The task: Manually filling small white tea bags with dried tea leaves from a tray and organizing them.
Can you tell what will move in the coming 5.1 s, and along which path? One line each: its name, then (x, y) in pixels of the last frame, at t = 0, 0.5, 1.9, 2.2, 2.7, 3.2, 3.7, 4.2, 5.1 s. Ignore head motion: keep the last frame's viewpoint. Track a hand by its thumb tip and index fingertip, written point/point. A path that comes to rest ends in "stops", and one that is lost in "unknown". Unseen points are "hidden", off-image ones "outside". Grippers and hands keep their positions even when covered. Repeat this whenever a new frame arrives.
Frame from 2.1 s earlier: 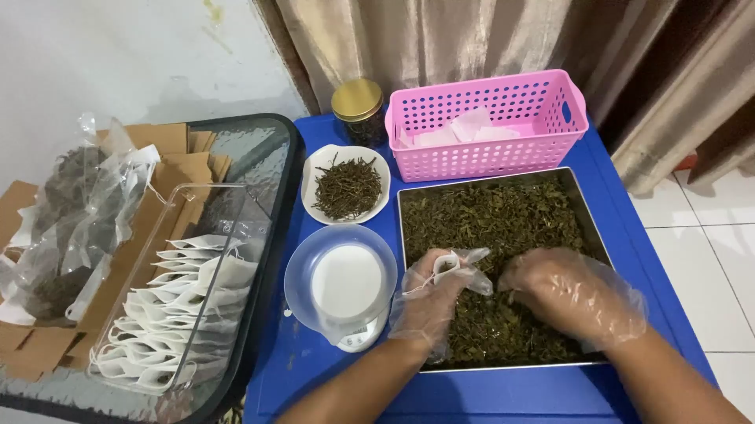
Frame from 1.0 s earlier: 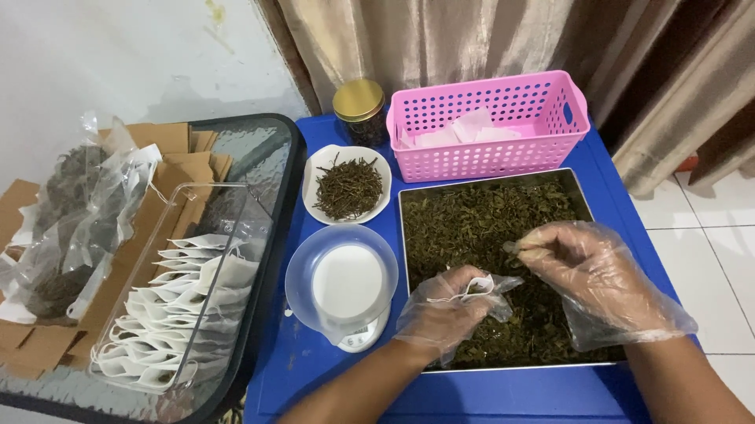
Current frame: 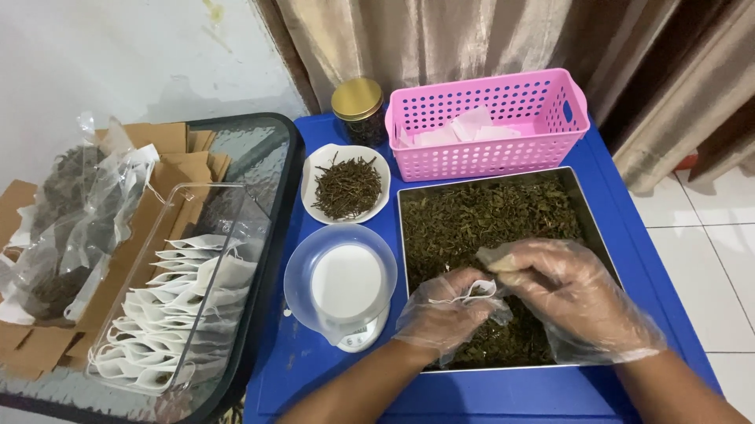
small white tea bag: (481, 291) (478, 289) (475, 287) (473, 287) (460, 276) (437, 267) (447, 271) (475, 287) (472, 291)
left hand: (494, 304)/(501, 291) (496, 300)/(498, 272) (493, 297)/(489, 282) (488, 299)/(491, 280) (481, 291)/(486, 273) (461, 273)/(456, 256) (477, 273)/(471, 271) (495, 300)/(488, 286) (497, 301)/(492, 278)
right hand: (501, 283)/(490, 268) (498, 286)/(479, 270) (503, 276)/(494, 256) (494, 282)/(485, 269) (522, 258)/(500, 247) (486, 323)/(454, 301) (511, 264)/(496, 246) (502, 282)/(489, 260) (496, 287)/(488, 274)

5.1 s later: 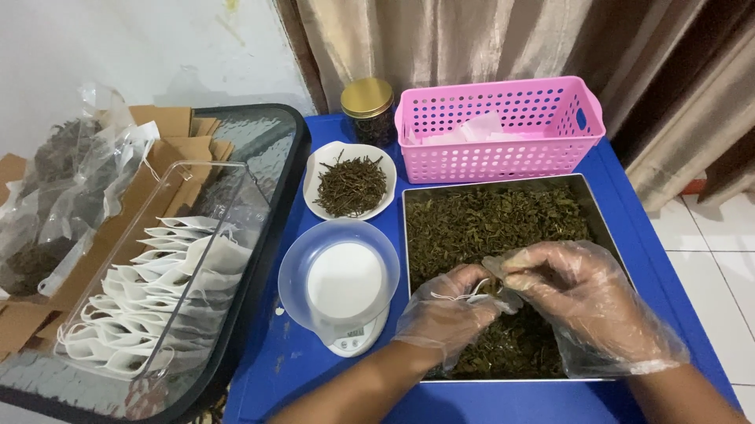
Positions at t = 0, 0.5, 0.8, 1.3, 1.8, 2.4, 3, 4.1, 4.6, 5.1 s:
small white tea bag: (481, 291) (483, 294) (481, 293) (490, 275) (492, 272) (491, 272) (493, 280) (493, 283) stops
left hand: (510, 301)/(503, 278) (509, 305)/(502, 286) (509, 294)/(503, 280) (494, 277)/(496, 269) (479, 271)/(486, 267) (499, 286)/(501, 264) (501, 295)/(506, 279) (501, 300)/(505, 268) (491, 295)/(494, 286) (487, 292)/(494, 296)
right hand: (510, 285)/(501, 270) (521, 277)/(504, 259) (493, 302)/(492, 281) (518, 275)/(512, 258) (512, 282)/(504, 256) (513, 284)/(498, 252) (522, 274)/(508, 263) (509, 292)/(494, 271) (514, 284)/(501, 269) (511, 292)/(497, 276)

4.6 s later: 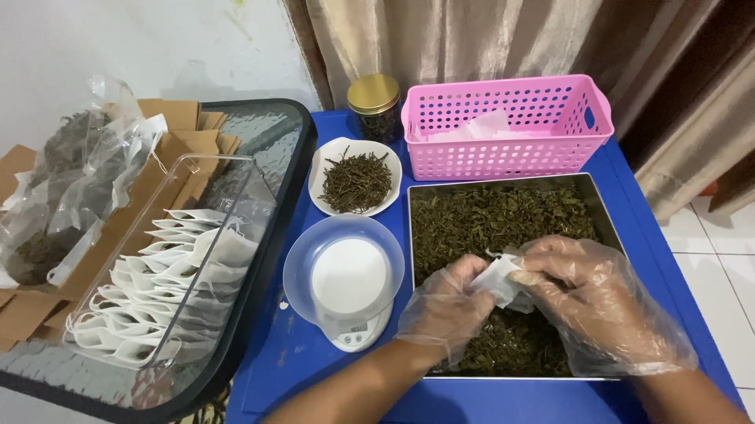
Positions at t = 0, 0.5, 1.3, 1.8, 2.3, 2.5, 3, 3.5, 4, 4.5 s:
small white tea bag: (499, 279) (497, 283) (502, 272) (496, 280) (489, 263) (462, 250) (460, 249) (505, 277) (500, 278) (498, 274)
left hand: (498, 292)/(500, 284) (494, 289)/(500, 293) (513, 299)/(507, 282) (499, 293)/(509, 278) (488, 281)/(494, 262) (469, 262)/(458, 241) (472, 269)/(463, 238) (492, 292)/(502, 270) (492, 294)/(501, 278) (494, 292)/(498, 278)
right hand: (521, 281)/(508, 266) (518, 289)/(505, 273) (526, 274)/(516, 260) (510, 294)/(496, 269) (519, 277)/(509, 248) (526, 272)/(517, 249) (518, 296)/(518, 304) (547, 258)/(543, 243) (531, 271)/(528, 259) (534, 269)/(522, 262)

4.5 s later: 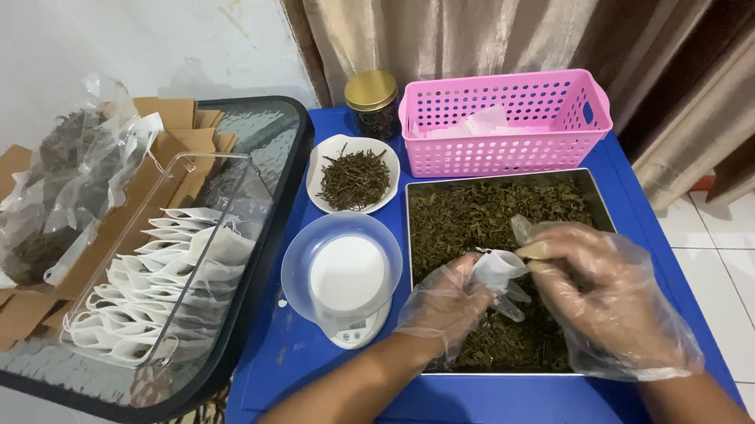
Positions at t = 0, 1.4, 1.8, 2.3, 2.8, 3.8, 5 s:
small white tea bag: (497, 270) (466, 249) (499, 276) (497, 275) (499, 274) (491, 273) (485, 285)
left hand: (492, 288)/(496, 274) (477, 267)/(456, 238) (499, 292)/(496, 266) (498, 291)/(500, 273) (494, 292)/(499, 270) (492, 291)/(500, 282) (489, 293)/(495, 275)
right hand: (531, 265)/(520, 258) (536, 265)/(519, 247) (545, 260)/(537, 235) (531, 269)/(521, 252) (546, 254)/(529, 232) (506, 289)/(496, 267) (503, 296)/(495, 275)

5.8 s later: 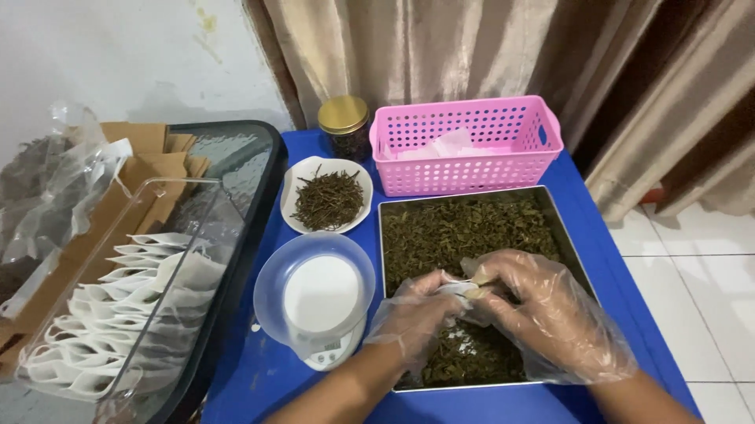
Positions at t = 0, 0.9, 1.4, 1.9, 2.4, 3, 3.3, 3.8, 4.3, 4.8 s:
small white tea bag: (460, 290) (463, 283) (451, 277) (461, 274) (465, 283) (497, 255) (461, 274) (323, 285) stops
left hand: (461, 303)/(465, 300) (464, 296)/(453, 274) (463, 286)/(466, 269) (469, 294)/(476, 278) (470, 303)/(473, 291) (495, 372)/(506, 340) (482, 379)/(483, 374) (499, 386)/(487, 380) (484, 384)/(484, 381) (468, 381)/(464, 379)
right hand: (476, 297)/(476, 282) (497, 266)/(496, 274) (475, 295)/(468, 278) (479, 283)/(471, 269) (484, 291)/(473, 284) (509, 258)/(504, 249) (476, 284)/(458, 276) (343, 270)/(321, 249) (452, 326)/(439, 286) (479, 322)/(445, 303)

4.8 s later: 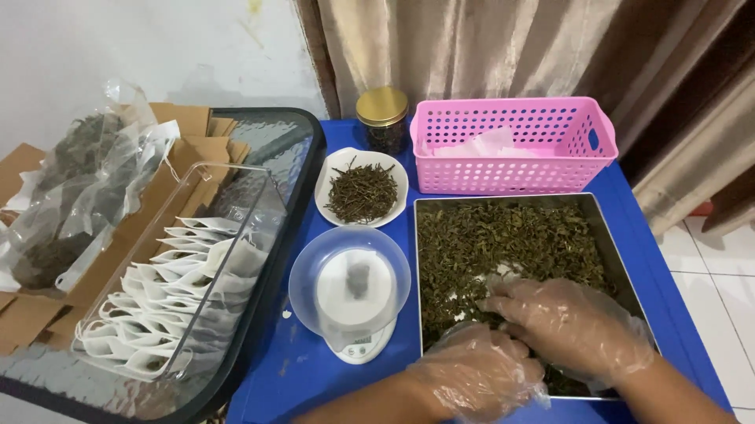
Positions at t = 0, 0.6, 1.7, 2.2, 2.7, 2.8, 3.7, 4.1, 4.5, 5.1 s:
small white tea bag: (357, 278) (357, 278) (357, 278) (348, 276) (323, 260) (310, 254) (145, 233) hidden hidden hidden
left hand: (508, 389)/(502, 387) (510, 386)/(507, 385) (534, 388)/(550, 360) unknown
right hand: (518, 329)/(482, 306) (503, 330)/(481, 303) (473, 277)/(459, 265) (333, 282)/(365, 263) (295, 265)/(307, 273) (287, 237)/(287, 270) (180, 263)/(123, 244) (151, 193)/(192, 213) (122, 248)/(195, 243) (134, 262)/(184, 262)

